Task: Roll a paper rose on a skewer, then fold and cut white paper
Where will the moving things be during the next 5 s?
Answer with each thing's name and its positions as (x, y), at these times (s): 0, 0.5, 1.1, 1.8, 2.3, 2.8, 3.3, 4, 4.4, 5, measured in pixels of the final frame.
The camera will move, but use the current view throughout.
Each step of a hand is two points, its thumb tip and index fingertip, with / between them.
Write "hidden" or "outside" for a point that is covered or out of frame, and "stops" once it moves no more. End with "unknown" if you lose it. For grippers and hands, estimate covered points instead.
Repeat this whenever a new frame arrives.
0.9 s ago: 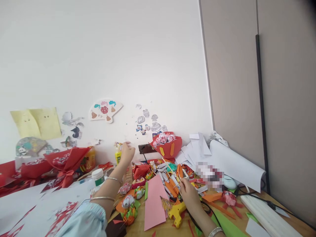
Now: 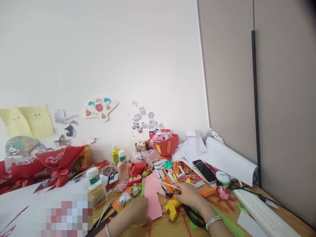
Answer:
wooden skewer: (166, 184) (173, 182) (178, 168) (179, 168) (172, 168) (174, 170) (169, 166) (173, 189) (190, 193) (203, 201)
yellow glue gun: (172, 207) (171, 196) (181, 179) (181, 181) (176, 181) (178, 189) stops
pink paper strip: (153, 196) (155, 193) (157, 188) (150, 177) (148, 197) (160, 195) (144, 201) (158, 232) (172, 234) outside
left hand: (149, 221)/(147, 207) (156, 215)/(150, 200) (161, 203)/(156, 192) (145, 187)/(148, 181) (143, 216)/(143, 201) (147, 222)/(150, 208) (135, 215)/(138, 204) (140, 224)/(147, 220) (138, 216)/(145, 217) (135, 212)/(139, 223)
right hand: (177, 196)/(176, 195) (177, 196)/(177, 190) (187, 181)/(186, 178) (188, 178)/(187, 176) (185, 178)/(180, 174) (185, 179)/(180, 176) (177, 176)/(173, 175) (173, 212)/(171, 199) (193, 228)/(192, 217) outside/(203, 229)

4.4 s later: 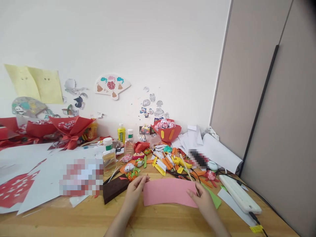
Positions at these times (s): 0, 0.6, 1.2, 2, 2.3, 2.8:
wooden skewer: (187, 169) (197, 175) (202, 176) (209, 177) (204, 175) (167, 157)
pink paper strip: (170, 192) (177, 196) (170, 193) (194, 179) (190, 179) (158, 173)
left hand: (147, 176)/(150, 179) (144, 174)/(144, 183) (148, 178)/(151, 178) (174, 226)/(185, 218) (162, 196)/(160, 179) (153, 169)/(150, 161)
right hand: (187, 190)/(186, 185) (195, 195)/(193, 192) (188, 200)/(186, 199) (204, 192)/(204, 195) (201, 191)/(201, 192) (163, 173)/(164, 167)

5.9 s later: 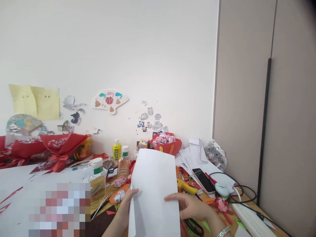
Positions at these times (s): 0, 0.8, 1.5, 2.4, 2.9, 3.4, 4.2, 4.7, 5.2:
large white paper sheet: (155, 194) (156, 194) (162, 188) (155, 185) (162, 178) (163, 180) (171, 172) (172, 171) (187, 167)
left hand: (141, 189)/(142, 188) (148, 198)/(149, 180) (157, 194)/(157, 194) (152, 191)/(151, 189) (160, 198)/(161, 198) (158, 194)/(157, 199) (171, 217)/(167, 219) (169, 214)/(164, 220) (166, 209)/(159, 213)

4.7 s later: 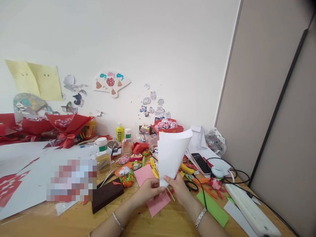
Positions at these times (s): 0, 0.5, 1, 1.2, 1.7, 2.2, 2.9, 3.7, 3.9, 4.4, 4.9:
large white paper sheet: (172, 153) (187, 151) (183, 155) (184, 156) (182, 155) (184, 154) (175, 155) (177, 155) (181, 152) (192, 153) (192, 153)
left hand: (167, 188)/(163, 192) (165, 184)/(158, 187) (146, 164)/(148, 165) (148, 166)/(151, 167) (150, 167)/(151, 168) (157, 173)/(153, 177) (164, 184)/(159, 187) (164, 185)/(158, 190) (167, 192)/(163, 202) (163, 180)/(160, 186) (162, 178)/(159, 185)

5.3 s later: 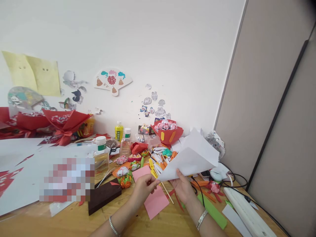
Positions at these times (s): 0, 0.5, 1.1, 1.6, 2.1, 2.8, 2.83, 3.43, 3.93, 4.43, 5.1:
large white paper sheet: (192, 156) (194, 157) (193, 156) (194, 158) (186, 154) (186, 153) (186, 153) (188, 154) (187, 153) (189, 155) (190, 157)
right hand: (177, 168)/(175, 163) (179, 166)/(176, 163) (180, 166)/(176, 161) (179, 166)/(176, 161) (172, 171)/(171, 163) (172, 170)/(171, 162) (172, 170)/(171, 162) (175, 167)/(174, 163) (162, 180)/(162, 177) (167, 174)/(167, 172) (168, 174)/(166, 172)

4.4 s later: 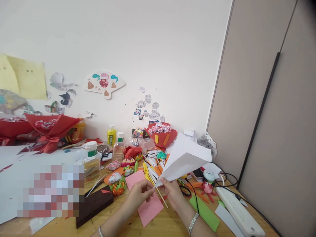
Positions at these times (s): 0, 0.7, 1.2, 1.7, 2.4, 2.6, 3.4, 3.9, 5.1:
large white paper sheet: (183, 158) (183, 159) (184, 158) (187, 162) (176, 160) (173, 159) (161, 163) (157, 169) (154, 171)
left hand: (158, 189)/(153, 191) (155, 189)/(154, 193) (155, 189)/(152, 193) (157, 191)/(151, 193) (157, 188)/(151, 192) (157, 190)/(151, 193) (152, 179)/(152, 184) (151, 178)/(149, 187) (143, 172)/(139, 181)

